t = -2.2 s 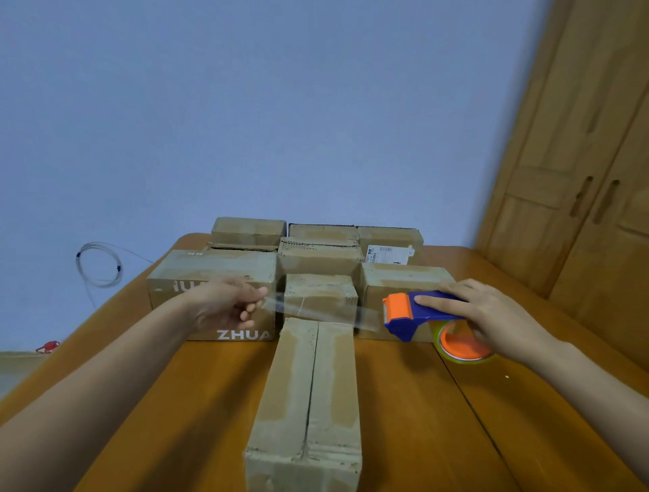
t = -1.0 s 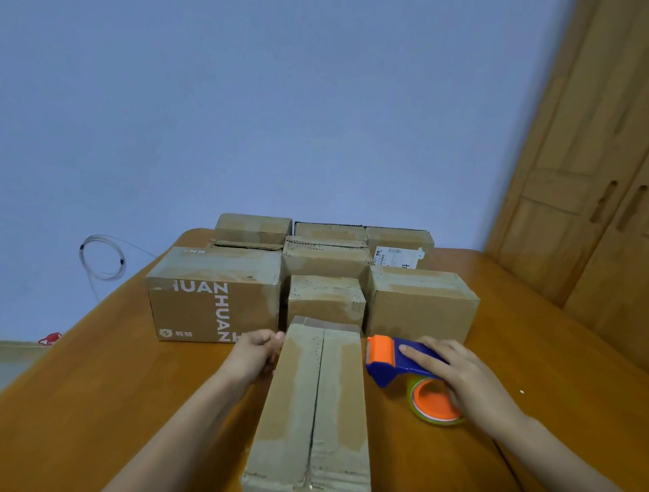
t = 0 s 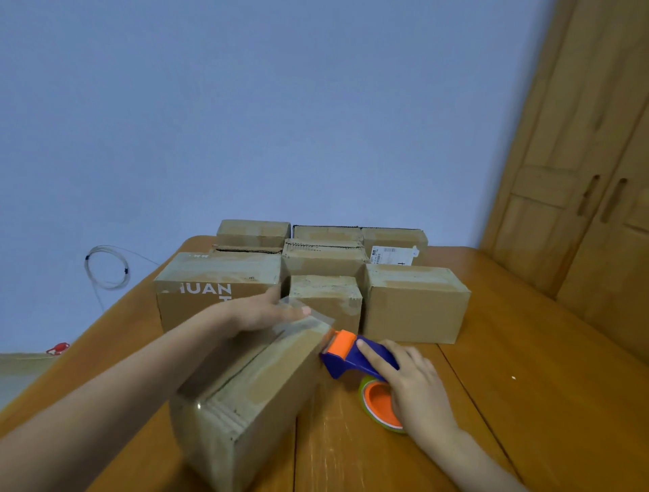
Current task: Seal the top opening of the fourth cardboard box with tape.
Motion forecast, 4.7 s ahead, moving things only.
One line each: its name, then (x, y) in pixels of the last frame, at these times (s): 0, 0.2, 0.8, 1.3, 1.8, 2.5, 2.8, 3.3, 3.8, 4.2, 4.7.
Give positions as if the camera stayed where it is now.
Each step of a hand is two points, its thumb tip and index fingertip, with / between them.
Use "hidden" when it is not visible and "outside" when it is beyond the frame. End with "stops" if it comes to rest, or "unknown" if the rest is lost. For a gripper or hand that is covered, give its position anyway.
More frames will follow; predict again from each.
long brown cardboard box: (253, 396) (253, 394) (247, 398) (246, 396) (246, 395) (248, 387) (244, 388) (249, 386) (244, 386) (230, 384) (231, 383)
blue and orange tape dispenser with tape roll: (365, 373) (355, 380) (357, 375) (382, 360) (426, 354) (410, 343) (409, 374) (414, 387) stops
left hand: (319, 304)/(289, 286) (317, 321)/(282, 285) (323, 328)/(293, 276) (325, 324)/(293, 276) (332, 313)/(294, 281) (295, 343)/(277, 305) (292, 344)/(276, 298) (274, 364)/(303, 300) (321, 384)/(307, 300) (303, 378)/(299, 301) (300, 379)/(299, 304)
right hand: (387, 424)/(365, 347) (372, 447)/(359, 366) (380, 371)/(347, 326) (397, 350)/(363, 320) (443, 349)/(406, 314) (421, 366)/(401, 325) (421, 385)/(403, 356) (415, 391)/(410, 359) (344, 323)/(330, 310) (329, 342)/(315, 318) (331, 357)/(307, 337)

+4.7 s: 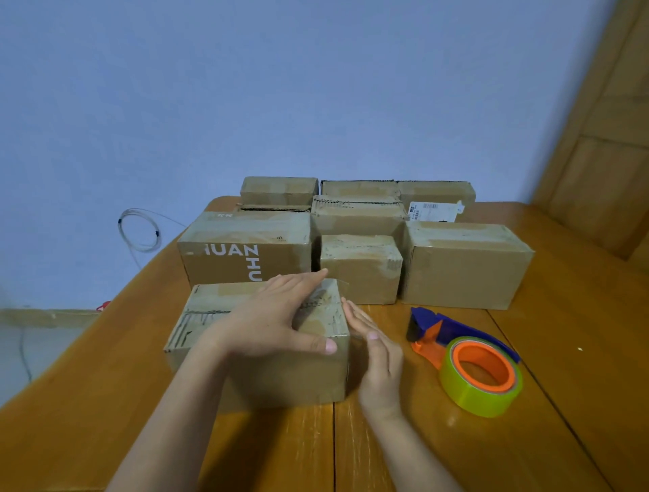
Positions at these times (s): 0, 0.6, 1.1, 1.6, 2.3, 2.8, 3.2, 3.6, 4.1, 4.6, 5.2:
left hand: (338, 349)/(333, 266) (352, 318)/(329, 278) (345, 314)/(330, 280) (342, 315)/(330, 279) (343, 315)/(333, 272) (342, 315)/(331, 275) (347, 315)/(337, 273) (342, 315)/(337, 282) (348, 319)/(339, 282) stops
right hand: (372, 325)/(343, 302) (355, 282)/(348, 271) (339, 299)/(335, 296) (339, 290)/(335, 284) (347, 313)/(334, 289) (367, 314)/(357, 284) (351, 330)/(337, 304) (347, 317)/(336, 288) (373, 320)/(351, 302) (342, 341)/(339, 348) (351, 330)/(336, 336)

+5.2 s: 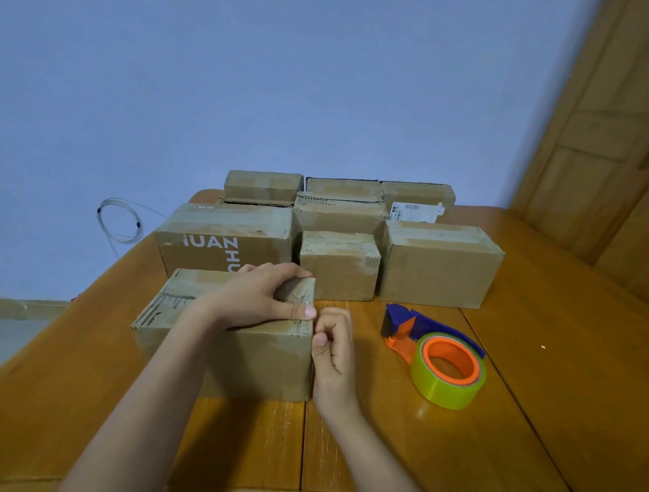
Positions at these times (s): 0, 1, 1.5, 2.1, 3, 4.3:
long brown cardboard box: (231, 337) (236, 349) (258, 383) (280, 375) (304, 373) (321, 359)
blue and orange tape dispenser with tape roll: (437, 355) (437, 355) (437, 355) (437, 355) (433, 324) (421, 220)
left hand: (318, 310)/(318, 276) (320, 327)/(326, 294) (302, 265)/(303, 282) (316, 318)/(316, 269) (354, 320)/(353, 283) (354, 211)/(352, 229)
right hand: (322, 322)/(309, 329) (349, 298)/(345, 280) (326, 266)/(304, 265) (308, 325)/(302, 285) (444, 323)/(426, 296) (453, 221)/(415, 174)

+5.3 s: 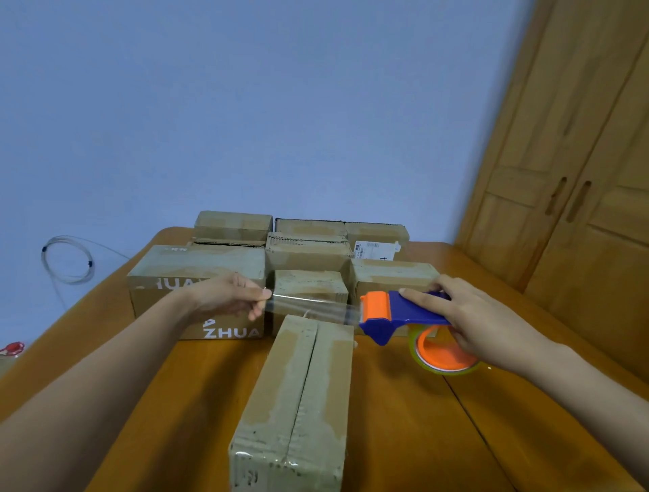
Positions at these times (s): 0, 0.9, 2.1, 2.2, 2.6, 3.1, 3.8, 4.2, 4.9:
long brown cardboard box: (297, 404) (297, 404) (297, 404) (297, 404) (297, 404) (293, 398) (246, 374) stops
blue and orange tape dispenser with tape roll: (418, 327) (414, 325) (405, 352) (400, 356) (388, 365) (387, 367) (347, 377) (350, 380) (352, 387)
left hand: (274, 299)/(259, 316) (282, 292)/(266, 317) (274, 312)/(265, 338) (276, 318)/(272, 344) (286, 318)/(292, 342) (275, 337)/(281, 351) (323, 323)/(288, 285) (320, 328)/(295, 280) (317, 327)/(296, 283)
right hand: (433, 314)/(396, 277) (444, 336)/(405, 291) (429, 350)/(393, 313) (426, 361)/(393, 317) (399, 375)/(390, 329) (399, 381)/(391, 331) (333, 400)/(367, 347) (334, 417)/(361, 369) (339, 449)/(351, 361)

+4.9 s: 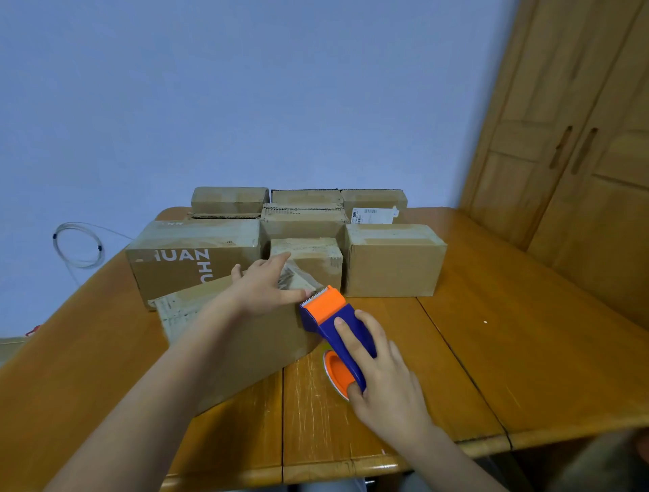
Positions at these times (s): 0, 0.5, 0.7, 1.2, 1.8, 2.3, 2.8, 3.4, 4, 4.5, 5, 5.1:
long brown cardboard box: (243, 337) (242, 337) (241, 337) (242, 336) (239, 335) (237, 335) (237, 336) (238, 335) (241, 333) (238, 331) (228, 326) (224, 325)
blue and orange tape dispenser with tape roll: (340, 337) (347, 353) (352, 363) (344, 350) (342, 337) (336, 328) (344, 328) (392, 337) (393, 318) stops
left hand: (310, 288)/(289, 248) (308, 285)/(289, 250) (307, 285)/(288, 250) (320, 302)/(286, 248) (310, 298)/(286, 243) (307, 297)/(286, 244) (311, 296)/(283, 244) (308, 296)/(283, 242) (308, 304)/(288, 244) (297, 317)/(301, 254) (296, 331)/(299, 258) (288, 335)/(298, 259)
right hand: (335, 397)/(341, 317) (353, 381)/(341, 316) (363, 387)/(344, 322) (355, 369)/(332, 311) (339, 324)/(312, 302) (326, 310)/(312, 303) (340, 316)/(310, 305) (403, 332)/(367, 304) (402, 311)/(377, 283) (352, 288)/(335, 257) (321, 295)/(317, 265) (319, 301)/(316, 269)

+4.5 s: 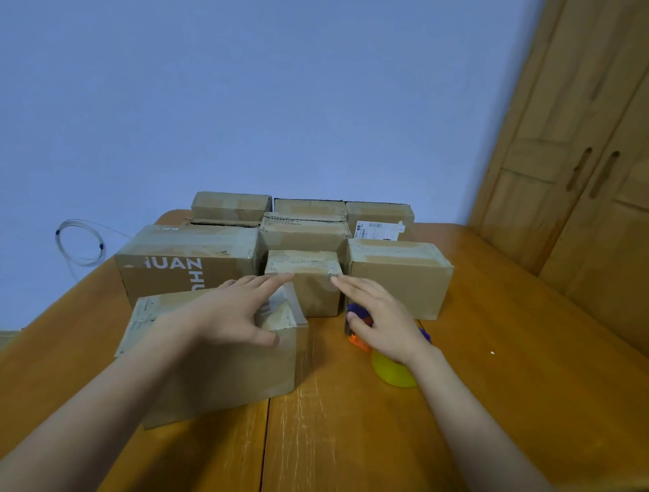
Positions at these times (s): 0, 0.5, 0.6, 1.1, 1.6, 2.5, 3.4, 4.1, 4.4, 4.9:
long brown cardboard box: (215, 355) (206, 352) (201, 350) (192, 357) stops
left hand: (284, 341)/(295, 270) (280, 357)/(292, 274) (272, 361)/(291, 275) (253, 361)/(286, 283) (271, 365)/(285, 280) (269, 368)/(283, 273) (266, 365)/(285, 276) (267, 366)/(282, 274) (268, 366)/(282, 275) (263, 373)/(285, 279)
right hand: (347, 310)/(331, 275) (313, 316)/(312, 282) (311, 322)/(310, 287) (294, 340)/(288, 301) (285, 350)/(278, 314) (279, 301)/(279, 280) (280, 298)/(274, 302) (286, 318)/(276, 301) (281, 320)/(277, 292) (295, 335)/(281, 320)

